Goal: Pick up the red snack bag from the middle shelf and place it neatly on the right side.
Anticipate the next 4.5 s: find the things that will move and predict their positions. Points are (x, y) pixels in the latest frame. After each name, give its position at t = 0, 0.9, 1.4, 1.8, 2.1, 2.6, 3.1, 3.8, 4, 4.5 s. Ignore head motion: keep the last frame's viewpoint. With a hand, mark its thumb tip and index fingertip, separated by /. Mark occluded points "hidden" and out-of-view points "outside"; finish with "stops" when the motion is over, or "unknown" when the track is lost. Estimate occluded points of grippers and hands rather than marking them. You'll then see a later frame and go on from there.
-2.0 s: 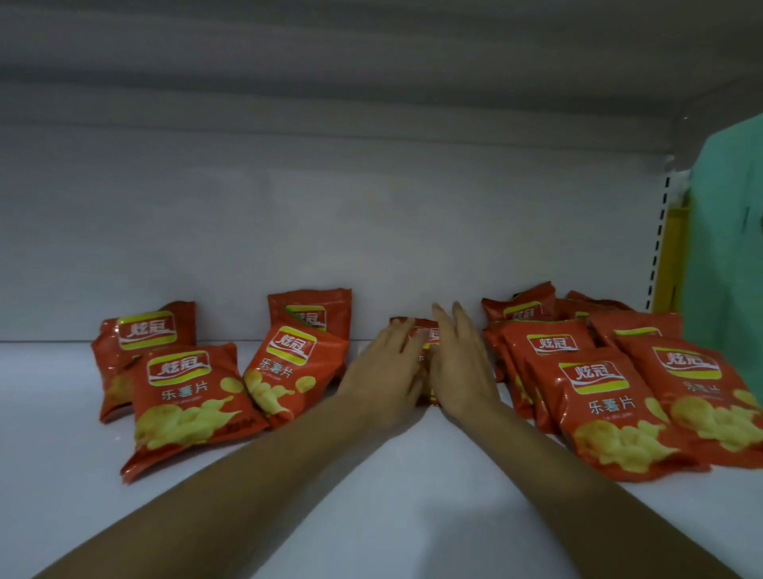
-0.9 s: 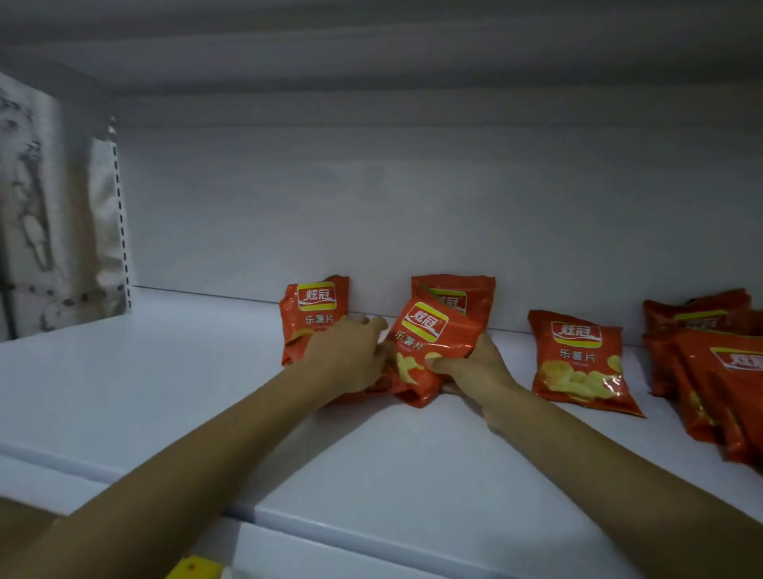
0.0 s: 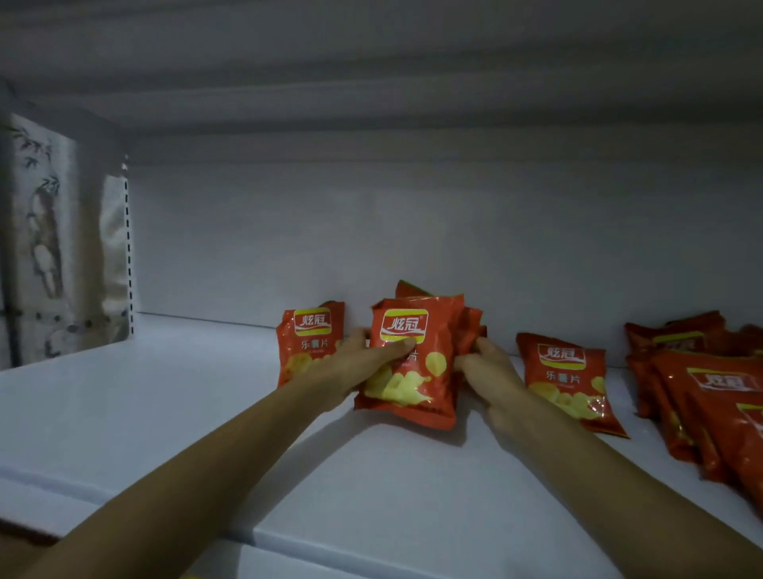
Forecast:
red potato chip bag: (409, 358) (426, 369) (425, 380) (416, 374) (418, 374) (440, 367) (436, 369) (433, 369) (428, 366) (436, 340)
red potato chip bag: (466, 338) (489, 366) (478, 368) (478, 368) (479, 349) (572, 361) (573, 390) (577, 406) stops
red potato chip bag: (449, 317) (449, 317) (449, 317) (449, 317) (449, 317) (449, 317) (449, 317) (483, 348) (477, 356) (544, 303)
left hand: (427, 336)/(393, 334) (428, 342)/(412, 336) (429, 356)/(414, 349) (420, 354)/(397, 345) (419, 356)/(398, 346) (443, 353)/(419, 342) (437, 354)/(416, 345) (433, 353)/(414, 341) (427, 347)/(413, 334) (419, 310)/(413, 309)
right hand: (438, 364)/(437, 343) (471, 360)/(478, 353) (455, 368)/(450, 357) (467, 370)/(474, 355) (480, 353)/(486, 337) (593, 361)/(592, 344) (551, 376)/(568, 335) (482, 355)/(471, 312) (472, 348)/(475, 344) (560, 282)/(564, 255)

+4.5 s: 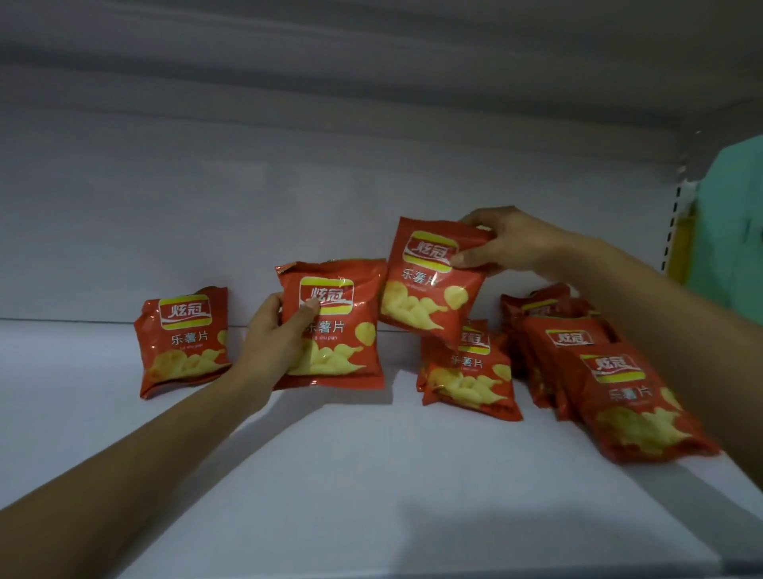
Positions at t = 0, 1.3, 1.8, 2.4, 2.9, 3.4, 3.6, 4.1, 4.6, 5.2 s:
red potato chip bag: (330, 324) (450, 355) (439, 348) (464, 320) (461, 313) (477, 311) stops
red potato chip bag: (434, 278) (491, 374) (487, 380) (481, 370) (480, 365) (495, 360) stops
red potato chip bag: (185, 340) (185, 340) (185, 340) (185, 340) (185, 340) (185, 340) (185, 340) (197, 338) (194, 361) (342, 371)
left hand: (312, 293)/(306, 292) (472, 309)/(470, 329) (448, 317)/(456, 336) (434, 290)/(442, 312) (437, 294)/(437, 315) (363, 315)/(350, 293) (264, 325)/(256, 298) (174, 348)/(121, 320) (169, 328)/(169, 335) (302, 320)/(312, 324)
right hand: (448, 259)/(451, 233) (516, 390)/(504, 335) (500, 409)/(493, 342) (464, 399)/(479, 340) (479, 383)/(485, 316) (366, 374)/(370, 317) (307, 384)/(315, 336) (218, 309)/(234, 323) (170, 364)/(189, 355) (332, 389)/(341, 342)

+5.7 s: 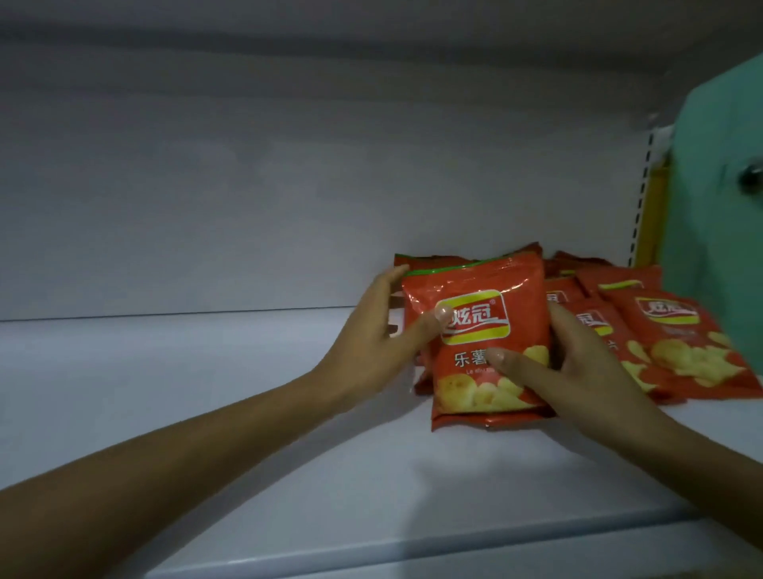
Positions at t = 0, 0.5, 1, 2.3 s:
left hand: (451, 310)/(437, 267) (486, 360)/(454, 290) (489, 371)/(457, 297) (490, 364)/(447, 292)
right hand: (489, 355)/(495, 300) (509, 351)/(541, 280) (509, 394)/(516, 316) (515, 368)/(524, 325)

